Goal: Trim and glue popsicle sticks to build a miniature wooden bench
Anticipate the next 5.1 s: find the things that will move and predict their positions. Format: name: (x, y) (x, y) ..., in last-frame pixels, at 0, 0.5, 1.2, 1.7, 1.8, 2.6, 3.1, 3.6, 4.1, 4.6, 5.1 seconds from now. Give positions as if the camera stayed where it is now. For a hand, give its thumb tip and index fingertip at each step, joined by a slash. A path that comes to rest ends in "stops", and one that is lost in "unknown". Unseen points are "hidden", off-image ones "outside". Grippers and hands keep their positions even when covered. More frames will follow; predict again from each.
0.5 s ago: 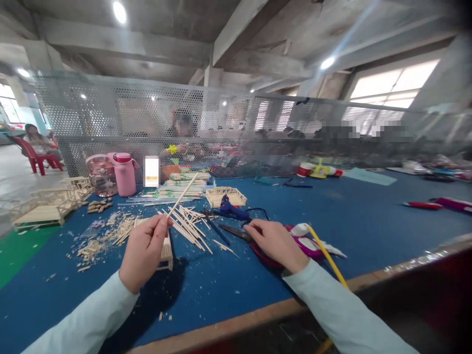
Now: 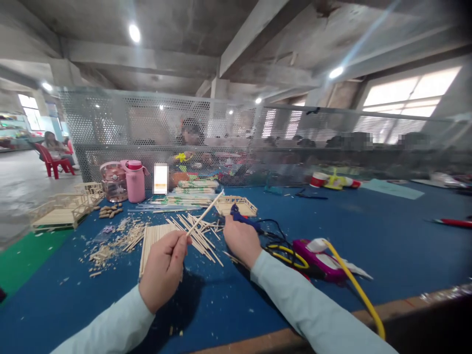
thin wooden stick: (204, 213) (207, 216) (188, 202) (188, 203) (190, 204) (199, 209) (191, 220) (173, 215) (157, 210) hidden hidden
blue-handled cutting pliers: (215, 224) (200, 198) (233, 200) (195, 237) (195, 237) (195, 239) (193, 238) (224, 244) (221, 249) (207, 228) hidden
left hand: (185, 236)/(191, 246) (187, 234)/(190, 250) (181, 226)/(183, 237) (177, 226)/(179, 239) (178, 228)/(181, 242) (181, 235)/(185, 246) (184, 229)/(182, 244) unknown
right hand: (232, 226)/(229, 225) (222, 214)/(221, 224) (229, 242)/(204, 198) (210, 257)/(190, 229) (210, 259)/(189, 229) (210, 258)/(190, 235) (204, 251)/(196, 223) (238, 253)/(223, 236) (241, 264)/(219, 233) (198, 229)/(204, 215) (198, 215)/(199, 223)

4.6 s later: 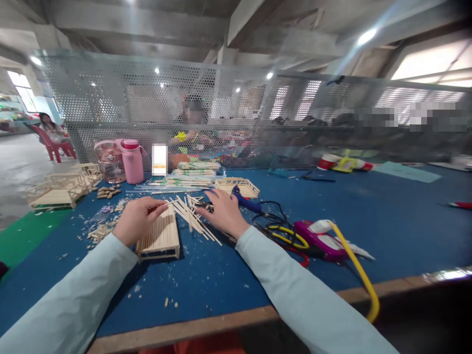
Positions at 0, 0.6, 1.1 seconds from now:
bunch of loose wooden sticks: (194, 220) (194, 220) (184, 207)
left hand: (167, 206)/(168, 206) (144, 185)/(146, 187) (159, 210)/(157, 208)
right hand: (198, 208)/(204, 195) (198, 195)/(198, 203) (186, 204)/(186, 213)

